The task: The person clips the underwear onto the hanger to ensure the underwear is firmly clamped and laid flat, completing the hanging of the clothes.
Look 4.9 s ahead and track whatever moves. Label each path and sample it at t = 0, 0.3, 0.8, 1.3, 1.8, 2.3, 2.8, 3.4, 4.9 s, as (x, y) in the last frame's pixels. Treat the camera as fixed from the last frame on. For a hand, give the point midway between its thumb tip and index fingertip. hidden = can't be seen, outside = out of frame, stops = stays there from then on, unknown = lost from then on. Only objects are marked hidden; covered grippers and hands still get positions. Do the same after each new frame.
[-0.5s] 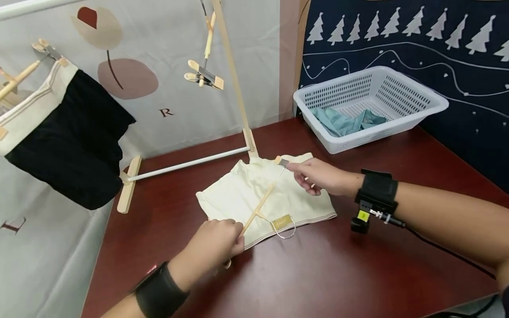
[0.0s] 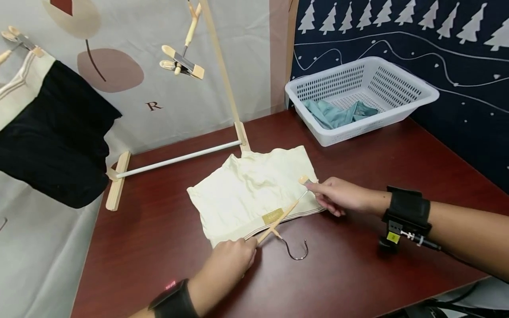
cream boxer briefs: (256, 192) (256, 192) (256, 192) (250, 175) (253, 173) (254, 172) (252, 172) (254, 188) (244, 188)
wooden clip hanger: (273, 227) (277, 234) (278, 238) (278, 239) (276, 244) (278, 241) (277, 238) (275, 237) (276, 225)
left hand: (250, 253) (257, 250) (310, 196) (319, 199) (314, 193) (319, 193) (316, 189) (244, 201) (213, 244)
right hand: (319, 198) (326, 208) (329, 215) (332, 219) (333, 222) (332, 217) (329, 216) (280, 221) (227, 248)

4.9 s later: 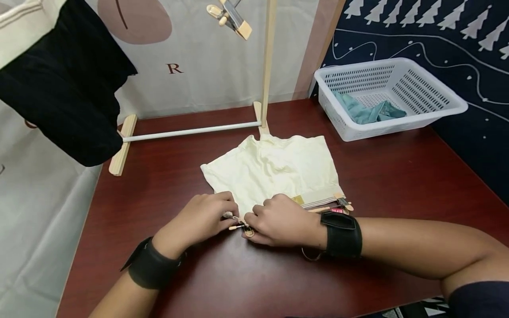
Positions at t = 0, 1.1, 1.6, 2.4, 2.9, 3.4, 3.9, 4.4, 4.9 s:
cream boxer briefs: (272, 172) (271, 171) (271, 170) (279, 178) (279, 178) (246, 180) (107, 88) (101, 86) (106, 84)
wooden clip hanger: (306, 213) (300, 222) (298, 227) (294, 219) (293, 220) (210, 163) (41, 4) outside outside
left hand: (237, 224) (235, 215) (236, 213) (255, 234) (249, 232) (178, 202) outside outside outside
right hand: (254, 230) (253, 218) (254, 217) (276, 61) (265, 53) (268, 51) stops

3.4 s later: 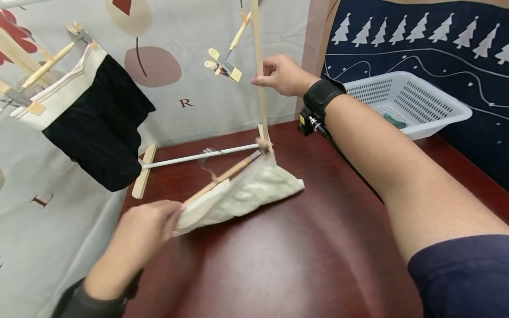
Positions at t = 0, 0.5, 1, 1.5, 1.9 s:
cream boxer briefs: (247, 194) (128, 122) (125, 121) (128, 119) (108, 123)
wooden clip hanger: (216, 181) (84, 65) (84, 57) (85, 53) (78, 59)
left hand: (183, 214) (50, 109) (44, 82) (83, 57) unknown

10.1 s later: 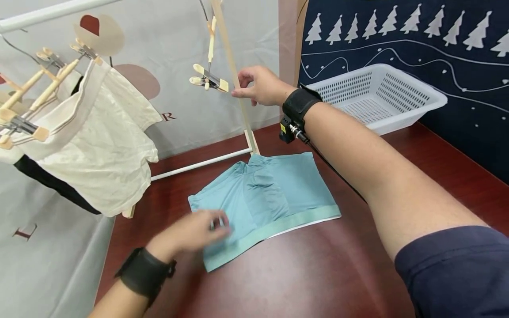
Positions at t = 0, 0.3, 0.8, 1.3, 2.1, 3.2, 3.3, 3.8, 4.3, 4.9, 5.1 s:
teal boxer briefs: (262, 201) (262, 201) (262, 201) (262, 201) (262, 201) (262, 201) (262, 201) (262, 201) (262, 201) (264, 179) (263, 179)
wooden clip hanger: (212, 40) (212, 40) (210, 39) (192, 38) (206, 144) (283, 223) (285, 229) (288, 233) (288, 238) stops
left hand: (228, 225) (190, 88) (210, 59) (186, 67) (192, 184) (247, 249) (251, 254) (258, 263) (291, 218) (333, 209) (331, 206)
right hand: (237, 91) (237, 90) (237, 91) (237, 90) (237, 89) (330, 195) (333, 202) (338, 209) (341, 217) (342, 223) (343, 222)

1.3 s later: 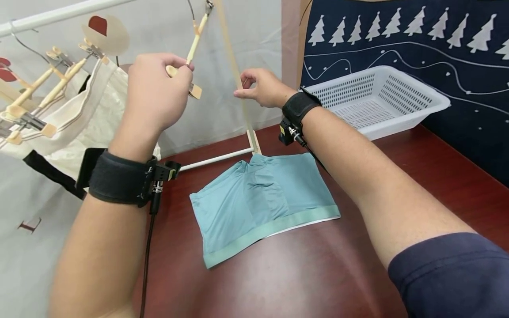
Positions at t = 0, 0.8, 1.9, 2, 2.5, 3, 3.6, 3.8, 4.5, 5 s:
teal boxer briefs: (262, 203) (262, 203) (262, 203) (262, 203) (262, 203) (262, 203) (264, 178) (264, 178) (252, 181) (249, 182)
wooden clip hanger: (196, 40) (208, 143) (283, 222) (285, 228) (287, 232) (288, 237) stops
left hand: (190, 68) (194, 182) (247, 247) (251, 251) (258, 261) (291, 217) (333, 209) (331, 206) (325, 197) (322, 195)
right hand: (240, 90) (240, 89) (330, 196) (333, 203) (337, 210) (340, 217) (342, 223) (342, 222) (345, 221) (346, 218)

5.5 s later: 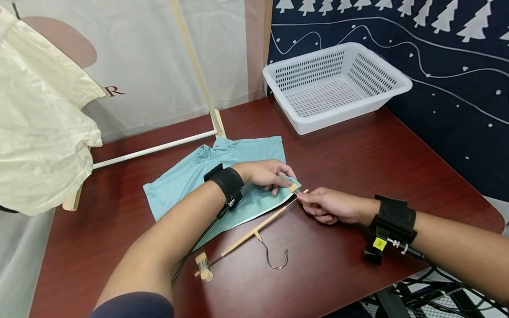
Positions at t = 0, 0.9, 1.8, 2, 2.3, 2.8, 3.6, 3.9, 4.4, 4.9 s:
teal boxer briefs: (208, 174) (227, 194) (217, 188) (215, 188) (212, 188) (210, 187) (210, 187) (214, 195) stops
wooden clip hanger: (255, 231) (253, 231) (262, 221) (259, 221) (257, 221) (256, 219) (256, 226) (247, 227) (250, 229) (237, 223)
left hand: (296, 185) (237, 181) (174, 256) (173, 254) (169, 256) (172, 255) (177, 258) (181, 258) (199, 255) (185, 248)
right hand: (309, 205) (256, 219) (211, 255) (206, 257) (199, 258) (192, 252) (197, 255) (198, 155) (196, 58) (198, 62)

